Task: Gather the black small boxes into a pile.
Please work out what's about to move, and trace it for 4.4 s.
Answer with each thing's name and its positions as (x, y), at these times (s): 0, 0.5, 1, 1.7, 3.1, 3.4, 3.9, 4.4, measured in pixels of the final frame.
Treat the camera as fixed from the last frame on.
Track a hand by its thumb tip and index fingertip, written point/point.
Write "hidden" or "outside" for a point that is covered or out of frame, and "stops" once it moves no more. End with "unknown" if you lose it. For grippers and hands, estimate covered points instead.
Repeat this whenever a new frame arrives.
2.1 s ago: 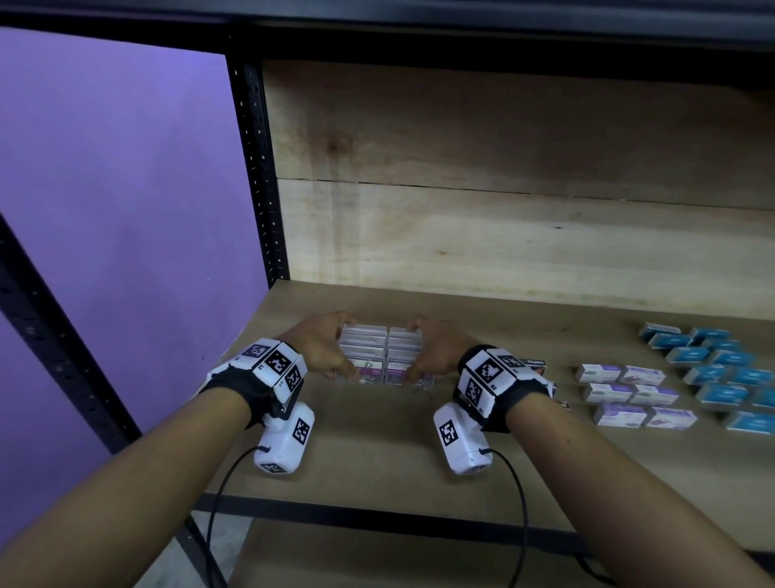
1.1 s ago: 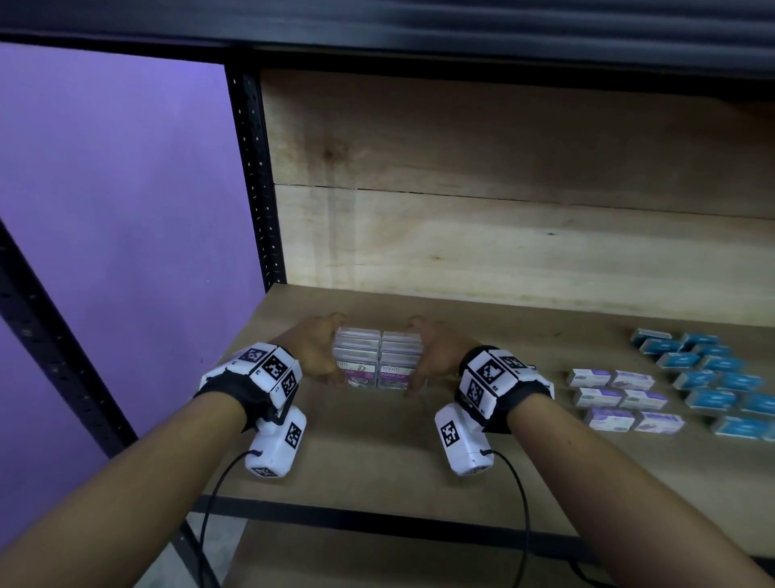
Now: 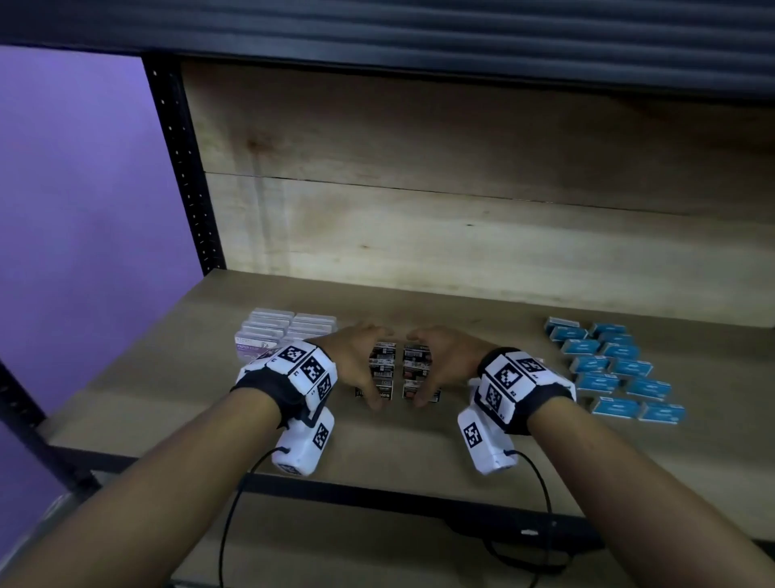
left hand: (381, 409)/(395, 331) (371, 394)/(387, 337) (369, 394)/(385, 354) (368, 367)/(386, 352) (368, 395)/(377, 377) (359, 387)/(375, 371) (371, 390)/(382, 346) (362, 384)/(379, 364)
right hand: (414, 402)/(407, 338) (419, 401)/(411, 350) (420, 398)/(411, 349) (417, 398)/(409, 353) (401, 390)/(399, 350) (399, 389)/(396, 349) (394, 385)/(390, 346) (392, 391)/(387, 365)

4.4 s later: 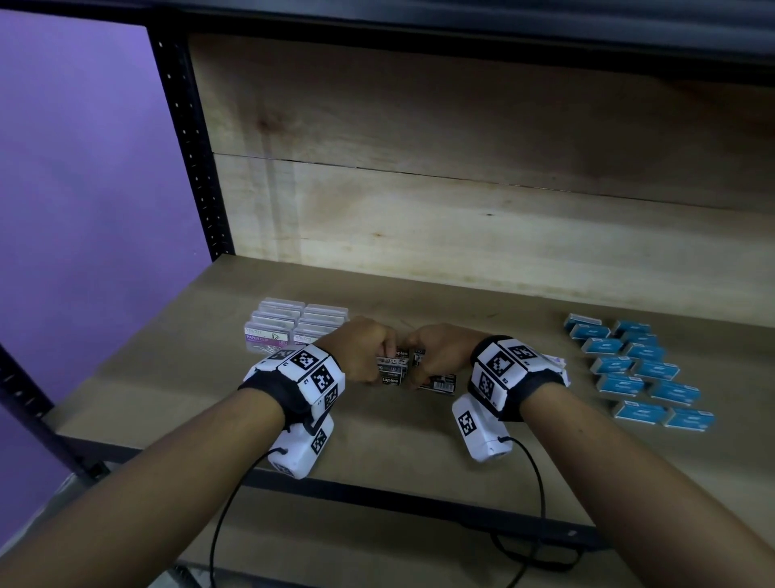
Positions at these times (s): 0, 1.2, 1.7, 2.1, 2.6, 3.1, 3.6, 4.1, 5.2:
left hand: (374, 380)/(392, 359) (397, 347)/(404, 343) (396, 338)/(402, 341) unknown
right hand: (407, 388)/(400, 361) (428, 380)/(417, 342) (436, 391)/(423, 345) (436, 399)/(419, 356) (434, 397)/(420, 356) (432, 395)/(418, 361) (437, 391)/(424, 356) (430, 384)/(429, 358) (433, 385)/(441, 360)

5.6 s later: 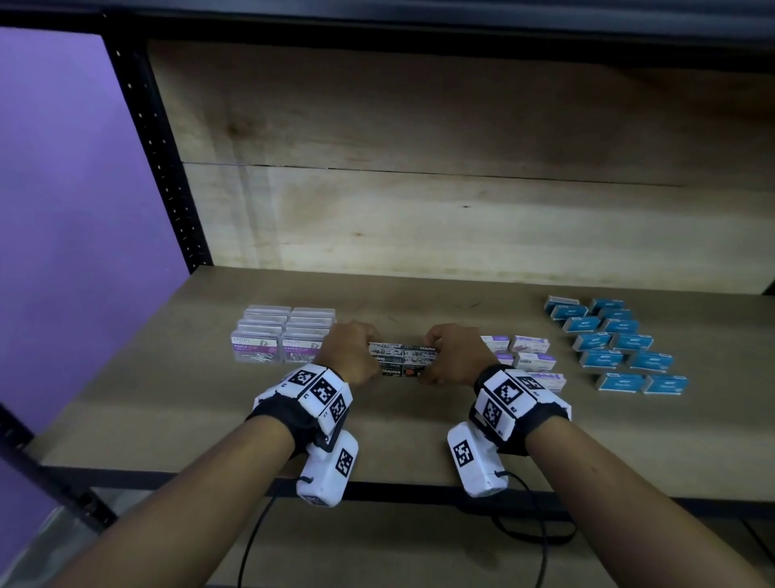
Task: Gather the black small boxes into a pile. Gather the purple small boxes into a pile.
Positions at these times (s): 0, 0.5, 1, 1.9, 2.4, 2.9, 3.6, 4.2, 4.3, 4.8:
bunch of small purple boxes: (523, 359) (523, 359) (523, 359) (523, 359) (523, 359) (523, 359) (564, 367) (563, 359) (560, 358) (551, 356)
left hand: (375, 370)/(378, 335) (375, 362)/(379, 331) (380, 360)/(391, 340) (371, 362)/(385, 334) (372, 358)/(383, 340) (414, 347)/(427, 314) (507, 401)/(499, 328) (515, 361)/(497, 333) (504, 348)/(495, 336) (483, 334)/(489, 337)
right hand: (422, 380)/(424, 351) (420, 370)/(424, 342) (416, 368)/(422, 343) (420, 370)/(427, 343) (418, 368)/(425, 340) (454, 344)/(452, 321) (542, 388)/(519, 324) (529, 370)/(516, 337) (528, 353)/(518, 337) (535, 337)/(518, 338)

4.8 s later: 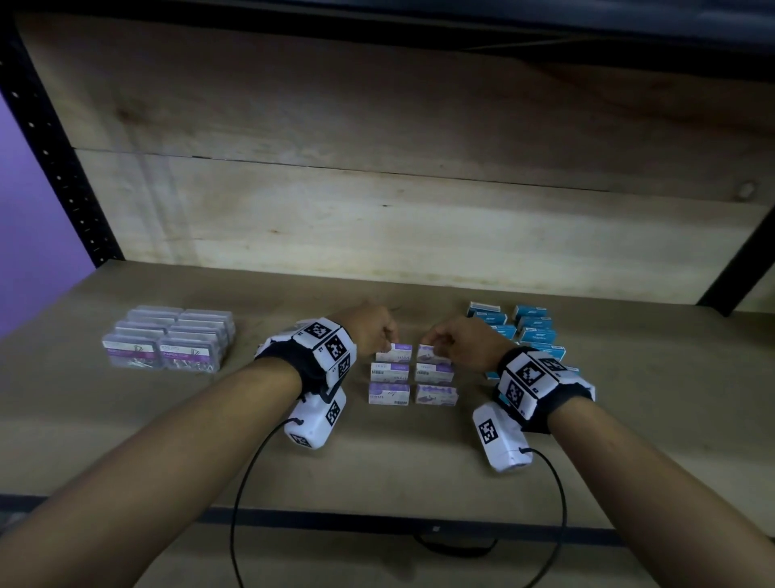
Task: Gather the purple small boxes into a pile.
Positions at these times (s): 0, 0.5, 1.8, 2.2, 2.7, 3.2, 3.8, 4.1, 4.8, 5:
bunch of small purple boxes: (413, 373) (413, 380) (413, 392) (413, 387) (412, 383) (411, 380) (408, 379) stops
left hand: (383, 342)/(392, 345) (379, 352)/(386, 355) (392, 399)/(396, 383) (389, 392)/(394, 376) (385, 392)/(397, 353) (387, 391)/(396, 360) (379, 395)/(382, 362) (379, 393)/(374, 371) (380, 392)/(381, 366) (379, 393)/(380, 368)
right hand: (438, 347)/(424, 347) (442, 355)/(421, 356) (433, 403)/(433, 388) (431, 396)/(429, 384) (430, 398)/(423, 355) (424, 393)/(418, 365) (434, 397)/(435, 358) (440, 399)/(442, 379) (427, 396)/(427, 369) (424, 393)/(424, 369)

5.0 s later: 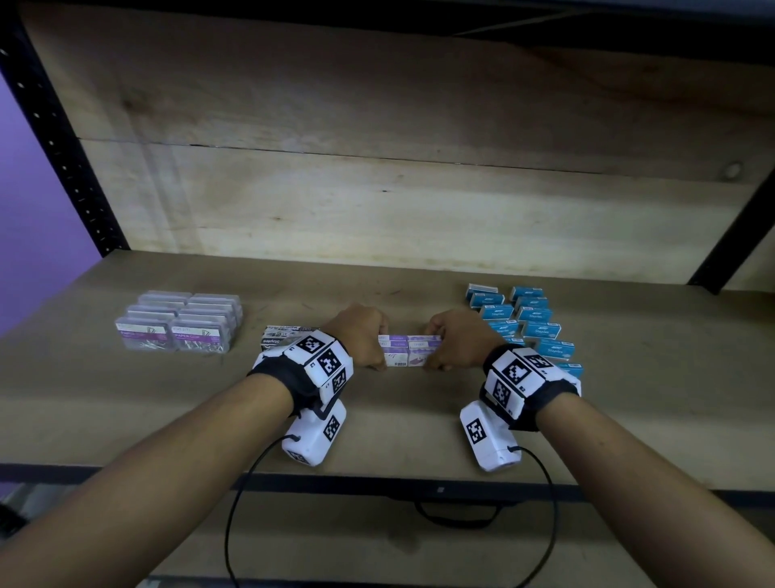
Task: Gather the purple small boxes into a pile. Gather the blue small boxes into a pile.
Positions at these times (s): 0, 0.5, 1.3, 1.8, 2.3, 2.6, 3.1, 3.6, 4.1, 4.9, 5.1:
pair of small blue boxes: hidden hidden hidden hidden hidden hidden hidden (507, 362) (562, 361) stops
left hand: (383, 368)/(383, 346) (383, 368)/(383, 346) (383, 367)/(383, 348) (384, 367)/(387, 343) (386, 369)/(390, 340) (386, 368)/(389, 340) (404, 348)/(409, 317) (463, 350)/(473, 333) (517, 365)/(516, 329) (519, 374)/(511, 334) (519, 376)/(514, 338)
right hand: (426, 368)/(426, 346) (426, 368)/(426, 349) (423, 368)/(423, 348) (425, 368)/(424, 344) (426, 368)/(424, 345) (425, 366)/(424, 343) (431, 354)/(430, 327) (490, 355)/(490, 338) (547, 368)/(549, 334) (557, 375)/(548, 339) (557, 379)/(547, 344)

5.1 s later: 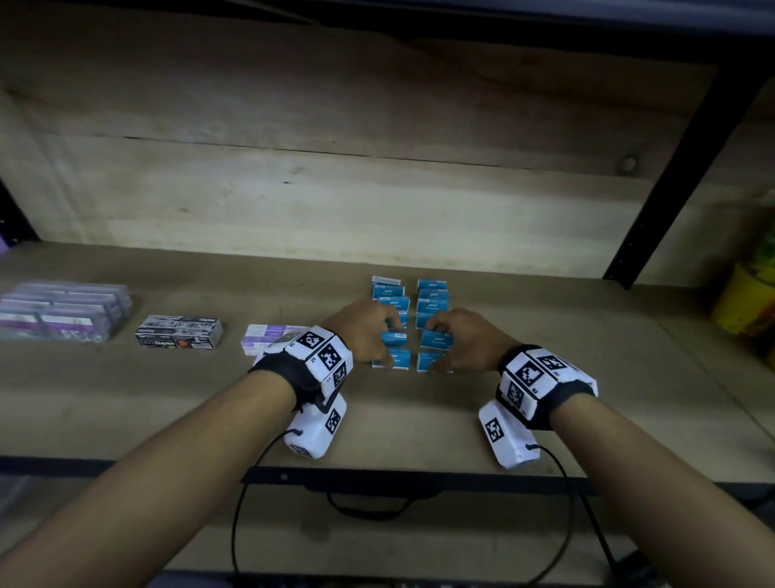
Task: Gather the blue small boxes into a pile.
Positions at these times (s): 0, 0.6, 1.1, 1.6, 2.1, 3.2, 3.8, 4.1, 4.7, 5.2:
small blue box: (392, 359) (392, 359) (391, 376) (391, 376) (391, 376) (396, 370) (393, 358) stops
left hand: (393, 365)/(398, 328) (405, 358)/(407, 338) (377, 359)/(399, 345) (382, 345)/(397, 339) (380, 334)/(397, 333) (390, 383)/(409, 343) (395, 355)/(404, 338) (388, 358)/(405, 340) (385, 368)/(397, 344) (370, 367)/(394, 344)
right hand: (431, 369)/(430, 334) (432, 374)/(426, 334) (432, 375)/(426, 331) (432, 375)/(425, 334) (427, 368)/(419, 341) (428, 378)/(418, 352) (430, 371)/(420, 352) (428, 372)/(420, 349) (437, 372)/(430, 351) (440, 372)/(430, 348)

